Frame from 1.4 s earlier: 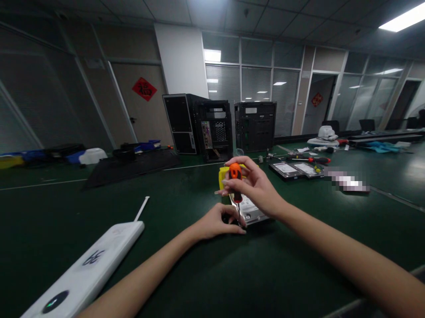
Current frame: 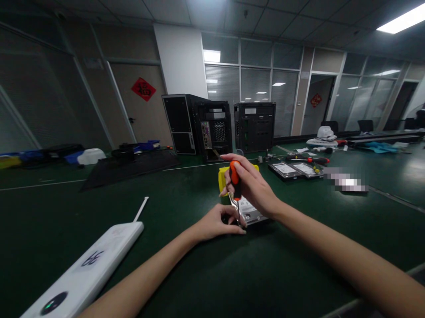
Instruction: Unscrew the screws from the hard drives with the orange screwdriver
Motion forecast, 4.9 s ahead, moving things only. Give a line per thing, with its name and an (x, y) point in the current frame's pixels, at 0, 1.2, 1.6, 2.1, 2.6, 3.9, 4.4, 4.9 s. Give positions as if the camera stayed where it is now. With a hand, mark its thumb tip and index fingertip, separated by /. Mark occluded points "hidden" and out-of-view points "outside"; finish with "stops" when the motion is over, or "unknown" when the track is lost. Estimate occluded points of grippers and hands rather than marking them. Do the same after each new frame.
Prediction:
right hand: (237, 168)/(223, 159) (221, 179)/(221, 168) (234, 165)/(224, 152) (230, 176)/(229, 163) (232, 174)/(228, 161) (231, 175)/(227, 165) (236, 166)/(224, 161) (233, 172)/(230, 164)

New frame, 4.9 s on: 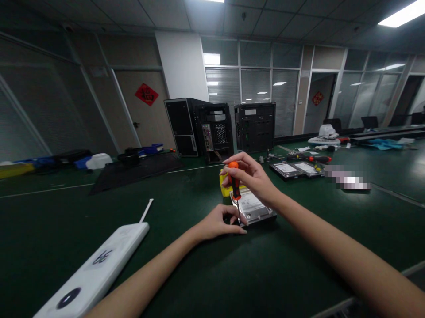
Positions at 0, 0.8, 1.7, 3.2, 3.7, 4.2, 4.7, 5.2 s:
right hand: (231, 173)/(228, 165) (233, 167)/(219, 160) (236, 165)/(227, 167) (228, 175)/(222, 168) (233, 169)/(221, 167) (231, 174)/(231, 164) (229, 171)/(218, 165) (227, 174)/(224, 165)

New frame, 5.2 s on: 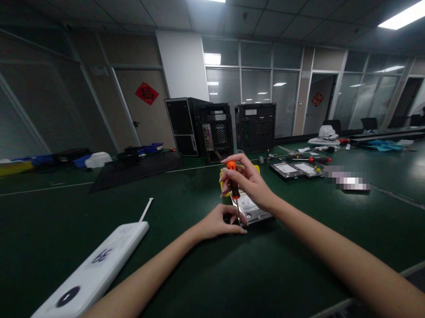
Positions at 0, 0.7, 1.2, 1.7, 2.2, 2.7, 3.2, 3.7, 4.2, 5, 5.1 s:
right hand: (228, 174)/(225, 164) (227, 173)/(216, 165) (226, 172)/(219, 165) (232, 166)/(217, 160) (227, 170)/(220, 163) (222, 178)/(224, 164) (230, 165)/(214, 166) (229, 169)/(218, 165) (229, 171)/(223, 168) (231, 167)/(216, 165) (230, 168)/(217, 167)

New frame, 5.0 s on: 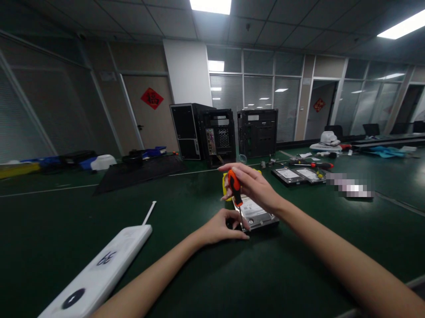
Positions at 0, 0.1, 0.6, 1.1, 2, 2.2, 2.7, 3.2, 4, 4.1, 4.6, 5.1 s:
right hand: (236, 172)/(222, 170) (236, 173)/(223, 171) (233, 179)/(228, 174) (232, 177)/(231, 170) (230, 182)/(226, 175) (232, 177)/(223, 175) (234, 177)/(231, 173) (243, 169)/(231, 168) (238, 173)/(228, 171) (238, 174)/(229, 172) (231, 178)/(229, 170) (237, 173)/(233, 172)

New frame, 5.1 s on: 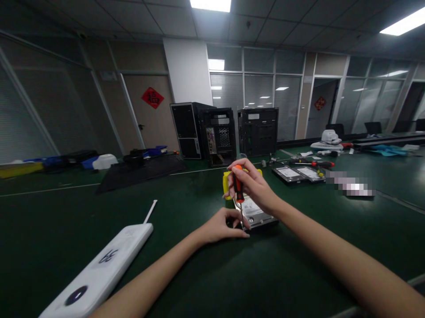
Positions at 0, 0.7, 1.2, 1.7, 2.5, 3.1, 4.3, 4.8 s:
right hand: (237, 172)/(233, 171) (237, 171)/(225, 173) (232, 179)/(231, 174) (235, 175)/(230, 173) (237, 173)/(231, 170) (237, 175)/(224, 167) (235, 177)/(235, 171) (241, 170)/(231, 165)

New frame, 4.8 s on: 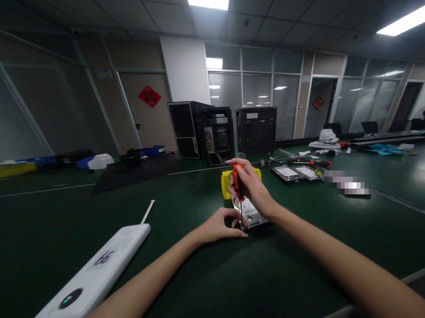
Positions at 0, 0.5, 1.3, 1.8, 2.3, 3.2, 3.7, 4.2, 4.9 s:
right hand: (239, 170)/(229, 165) (232, 178)/(231, 167) (231, 179)/(233, 172) (236, 173)/(225, 176) (236, 174)/(235, 174) (235, 174)/(230, 173) (230, 180)/(228, 178) (236, 174)/(227, 178) (231, 180)/(231, 173)

